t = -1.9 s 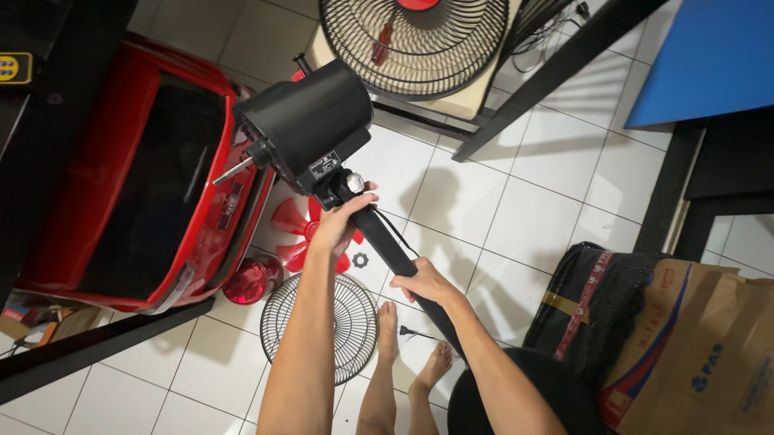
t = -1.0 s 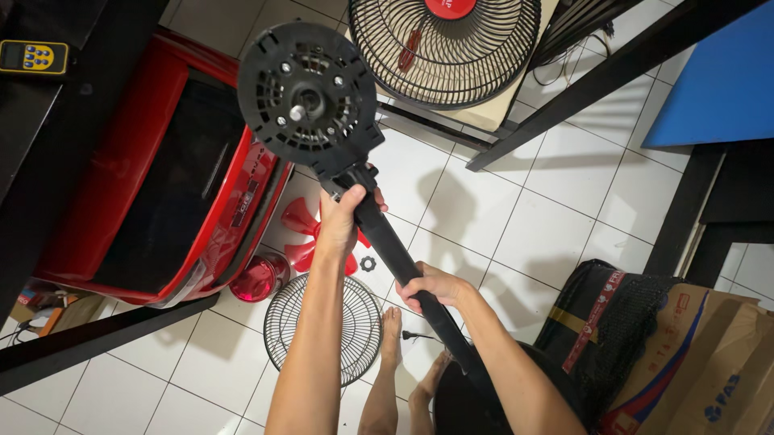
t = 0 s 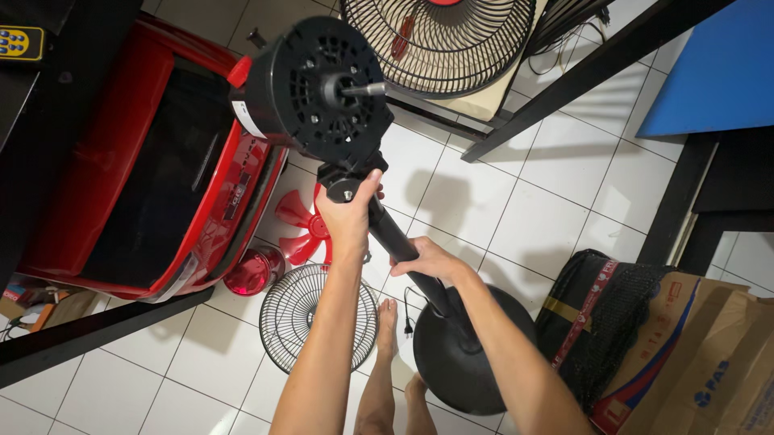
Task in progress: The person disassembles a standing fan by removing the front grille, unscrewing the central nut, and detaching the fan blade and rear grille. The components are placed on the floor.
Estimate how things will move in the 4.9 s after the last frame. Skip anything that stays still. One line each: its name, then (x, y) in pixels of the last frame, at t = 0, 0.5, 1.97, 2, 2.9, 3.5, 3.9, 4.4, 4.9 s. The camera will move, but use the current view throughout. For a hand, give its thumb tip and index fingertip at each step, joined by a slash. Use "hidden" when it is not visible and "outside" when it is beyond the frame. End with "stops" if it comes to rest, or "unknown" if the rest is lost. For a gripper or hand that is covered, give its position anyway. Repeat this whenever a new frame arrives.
black standing fan body with motor, pole and base: (382, 226) (377, 222) (357, 206) (355, 208) (353, 210) (351, 215) (353, 217) (358, 219) (366, 208)
left hand: (377, 175)/(364, 173) (364, 171)/(363, 171) (342, 144)/(334, 148) (342, 145)/(335, 149) (333, 144)/(325, 148) (334, 153)/(325, 156) (333, 156)/(323, 158) (352, 166)/(344, 166) (358, 150)/(348, 150)
right hand: (392, 275)/(394, 265) (380, 263)/(383, 255) (361, 241)/(369, 202) (365, 242)/(372, 198) (462, 311)/(477, 310) (542, 130)/(527, 131) (627, 36)/(633, 63) (537, 22)/outside (386, 238)/(380, 218)

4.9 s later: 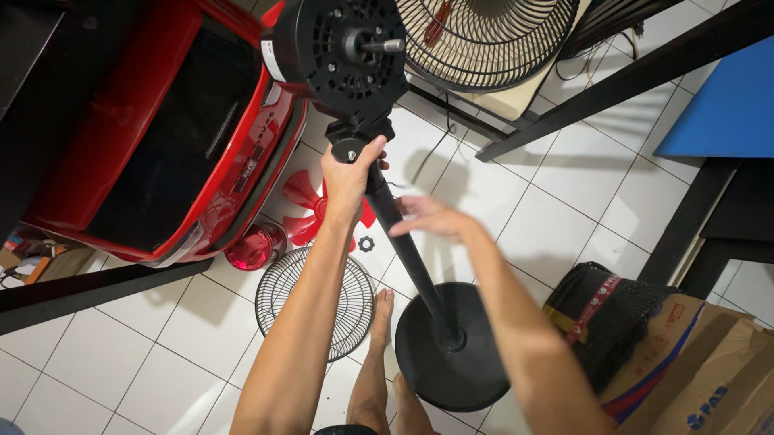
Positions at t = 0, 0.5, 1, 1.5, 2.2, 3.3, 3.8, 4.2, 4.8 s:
black standing fan body with motor, pole and base: (381, 199) (381, 194) (384, 186) (381, 187) (382, 179) (380, 178) (383, 173) stops
left hand: (381, 139)/(369, 138) (385, 134)/(372, 132) (383, 117)/(367, 118) (380, 117)/(367, 116) (380, 107)/(367, 113) (380, 113)/(366, 115) (384, 109)/(369, 113) stops
right hand: (394, 232)/(389, 212) (373, 231)/(378, 220) (378, 219)/(386, 204) (374, 215)/(376, 206) (375, 200)/(387, 188) (362, 195)/(382, 186) (368, 186)/(388, 181) (367, 184)/(379, 179) (365, 181)/(387, 177)

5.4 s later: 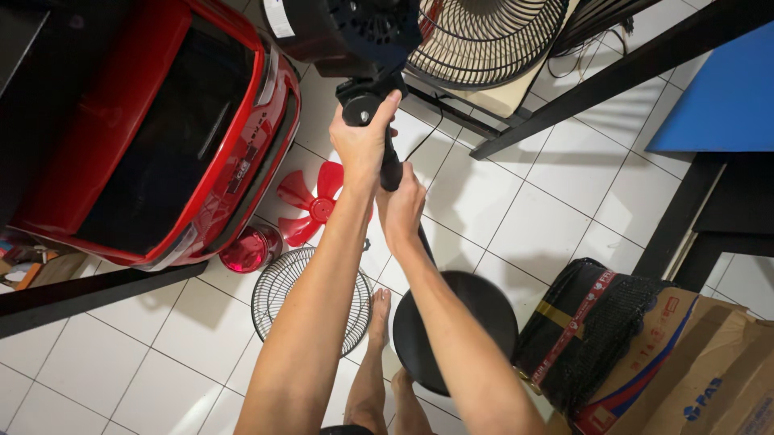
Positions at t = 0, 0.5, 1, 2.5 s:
left hand: (397, 97)/(380, 105) (399, 103)/(381, 106) (388, 99)/(373, 104) (380, 97)/(362, 102)
right hand: (371, 178)/(387, 177) (374, 185)/(390, 186) (384, 204)/(389, 200) (377, 194)/(387, 190)

